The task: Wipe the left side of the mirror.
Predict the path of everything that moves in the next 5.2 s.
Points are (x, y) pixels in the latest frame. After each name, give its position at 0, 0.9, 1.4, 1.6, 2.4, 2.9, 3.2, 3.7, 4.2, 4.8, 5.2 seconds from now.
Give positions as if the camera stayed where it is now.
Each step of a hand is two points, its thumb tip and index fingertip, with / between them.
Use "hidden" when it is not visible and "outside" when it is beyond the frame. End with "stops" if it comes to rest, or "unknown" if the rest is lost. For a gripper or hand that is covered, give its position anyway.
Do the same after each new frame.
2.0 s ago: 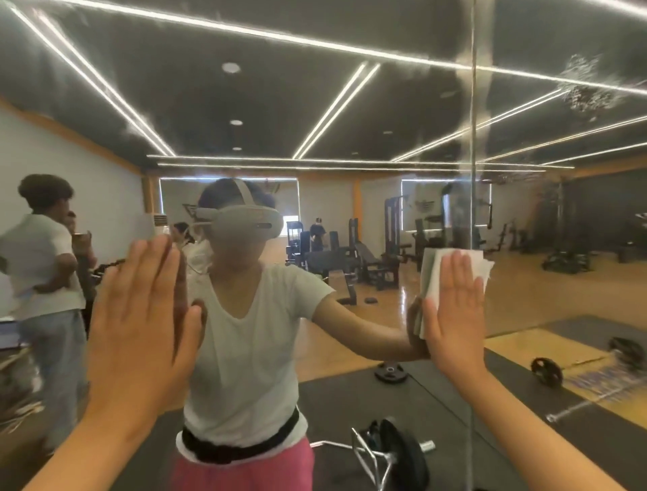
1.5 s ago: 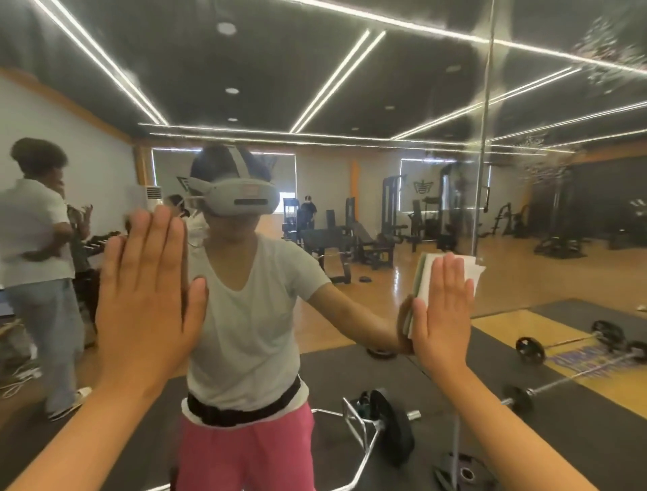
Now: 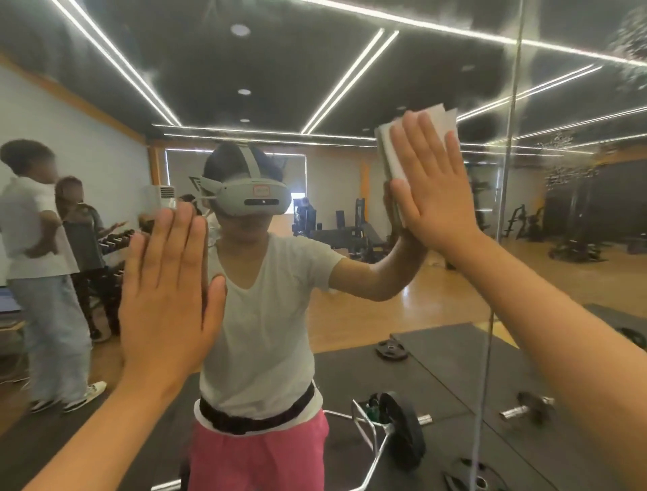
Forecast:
folded white paper towel: (422, 157) (382, 320) (369, 114) (367, 124) (316, 283) (310, 150) (283, 275) (258, 302) (222, 127) (209, 325) (208, 393)
left hand: (216, 270)/(187, 210) (215, 271)/(188, 211) (215, 272)/(187, 212) (215, 271)/(188, 211) (212, 270)/(185, 211) (209, 271)/(179, 208) (159, 293)/(128, 229) (147, 316)/(125, 257) (145, 319)/(122, 258) (136, 321)/(124, 259) (140, 402)/(125, 347)
right hand: (395, 170)/(401, 124) (353, 347)/(346, 305) (342, 146)/(335, 94) (334, 148)/(340, 97) (283, 310)/(268, 266) (269, 167)/(280, 116) (244, 289)/(251, 238) (222, 324)/(210, 278) (183, 141)/(187, 88) (172, 340)/(168, 293) (170, 408)/(165, 362)

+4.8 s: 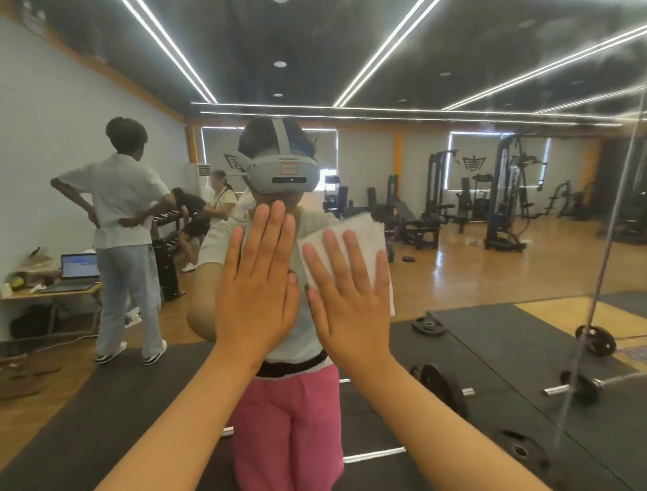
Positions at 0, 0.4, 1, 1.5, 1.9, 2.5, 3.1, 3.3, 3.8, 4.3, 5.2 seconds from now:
folded white paper towel: (348, 270) (340, 331) (337, 338) (341, 343) (344, 347) (445, 299) (563, 284) (583, 279) (562, 362) (546, 404) (535, 342)
left hand: (286, 264)/(281, 208) (285, 334)/(278, 286) (289, 338)/(281, 290) (289, 342)/(283, 288) (304, 377)/(297, 329) (318, 378)/(311, 334) (319, 378)/(310, 335) (319, 376)/(311, 334) (319, 380)/(311, 337) (320, 383)/(309, 339) (314, 368)/(310, 335)
right hand: (314, 283)/(313, 240) (307, 342)/(306, 302) (302, 349)/(304, 299) (304, 349)/(302, 313) (306, 367)/(301, 312) (419, 302)/(421, 266) (542, 279)/(554, 244) (563, 273)/(581, 238) (543, 362)/(558, 326) (526, 400)/(543, 374) (511, 344)/(528, 305)

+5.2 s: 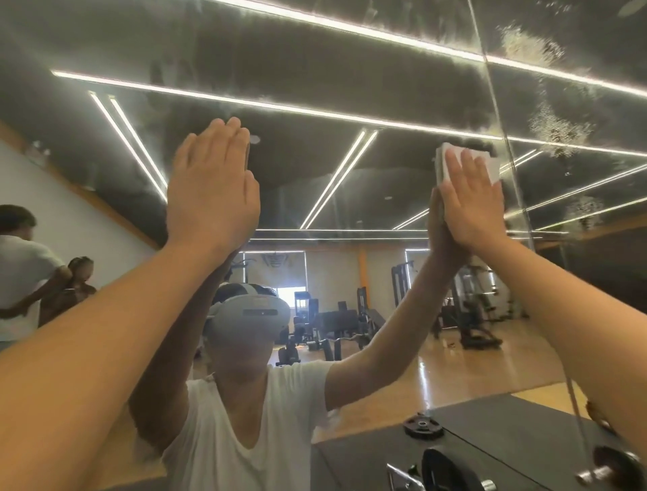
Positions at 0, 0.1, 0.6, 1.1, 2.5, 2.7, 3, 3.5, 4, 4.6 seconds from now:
folded white paper towel: (470, 180) (470, 188) (450, 328) (422, 160) (290, 205) (262, 220) (404, 241) (299, 293) (240, 322) (334, 348)
left hand: (242, 168)/(238, 128) (242, 168)/(236, 128) (242, 170)/(236, 130) (243, 169)/(239, 129) (194, 234)/(177, 187) (191, 237)/(182, 191) (196, 245)/(182, 196) (160, 339)/(143, 270) (161, 338)/(145, 273) (221, 361)/(212, 284)
right hand: (449, 181)/(452, 152) (448, 192)/(451, 161) (422, 345)/(420, 300) (397, 159)/(399, 130) (253, 219)/(248, 178) (226, 249)/(216, 207) (381, 251)/(379, 213) (254, 315)/(262, 262) (198, 337)/(201, 281) (300, 367)/(300, 314)

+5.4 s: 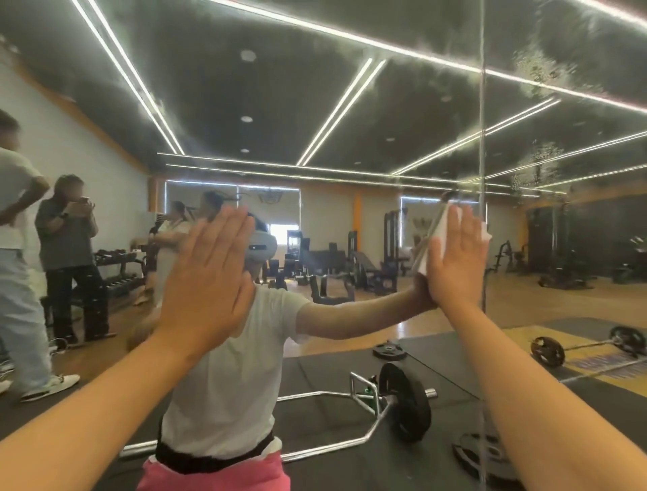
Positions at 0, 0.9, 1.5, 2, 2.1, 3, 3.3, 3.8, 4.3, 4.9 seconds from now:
folded white paper towel: (455, 241) (391, 105) (466, 174) (458, 264) (456, 279) (361, 285) (293, 279) (188, 317) (192, 389) (223, 428)
left hand: (244, 268)/(244, 213) (301, 187)/(295, 144) (299, 188)/(298, 145) (278, 247)/(275, 197) (251, 276)/(248, 223) (207, 327)/(198, 272) (134, 344)/(110, 289) (125, 356)/(104, 303) (122, 358)/(102, 303) (122, 360)/(101, 303)
right hand: (438, 233)/(454, 208) (367, 97)/(377, 64) (452, 168)/(466, 141) (446, 257)/(465, 231) (445, 274)/(465, 247) (331, 278)/(356, 245) (258, 276)/(278, 236) (145, 327)/(153, 279) (153, 405)/(156, 357) (197, 452)/(178, 410)

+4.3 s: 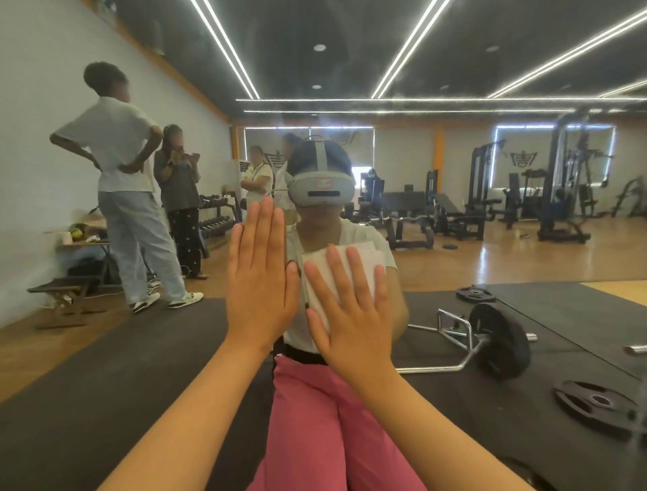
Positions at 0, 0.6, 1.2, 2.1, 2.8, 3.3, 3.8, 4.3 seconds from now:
folded white paper towel: (346, 289) (371, 326) (417, 299) (476, 255) outside (559, 296) (532, 306) (637, 313)
left hand: (288, 255)/(270, 204) (287, 257)/(270, 205) (331, 277)/(323, 223) (383, 269)/(392, 218) stops
right hand: (313, 299)/(314, 257) (348, 342)/(332, 306) (385, 313)/(380, 273) (438, 262)/(448, 220) (628, 254)/outside (529, 291)/(566, 262) (497, 304)/(516, 266) (622, 314)/outside

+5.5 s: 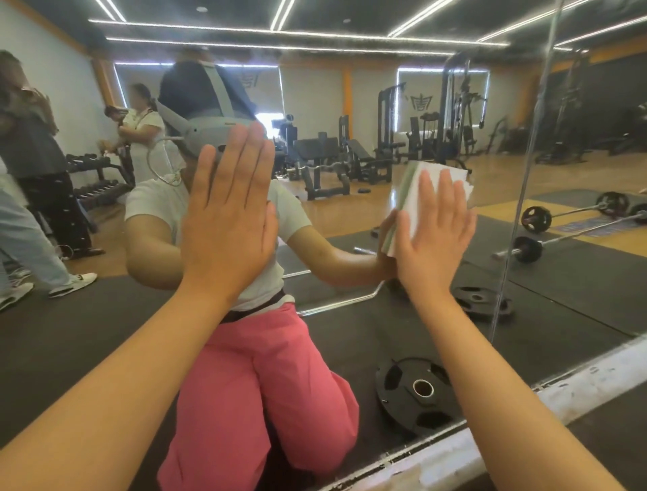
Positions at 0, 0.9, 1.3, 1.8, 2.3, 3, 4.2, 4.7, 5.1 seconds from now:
folded white paper towel: (432, 208) (325, 274) (412, 258) (488, 255) (474, 313) (358, 319) (273, 409) (273, 345) (278, 363)
left hand: (264, 195)/(259, 128) (262, 197)/(258, 130) (263, 197)/(260, 130) (271, 231)/(266, 170) (261, 302)/(255, 254) (264, 303)/(258, 256) (216, 351)/(208, 310) (214, 346)/(205, 303) (221, 417)/(218, 377)
right hand: (410, 208)/(433, 174) (293, 293)/(301, 253) (389, 264)/(401, 228) (477, 257)/(502, 235) (462, 316)/(490, 299) (324, 332)/(339, 295) (269, 430)/(236, 420) (265, 374)/(246, 343) (260, 393)/(241, 369)

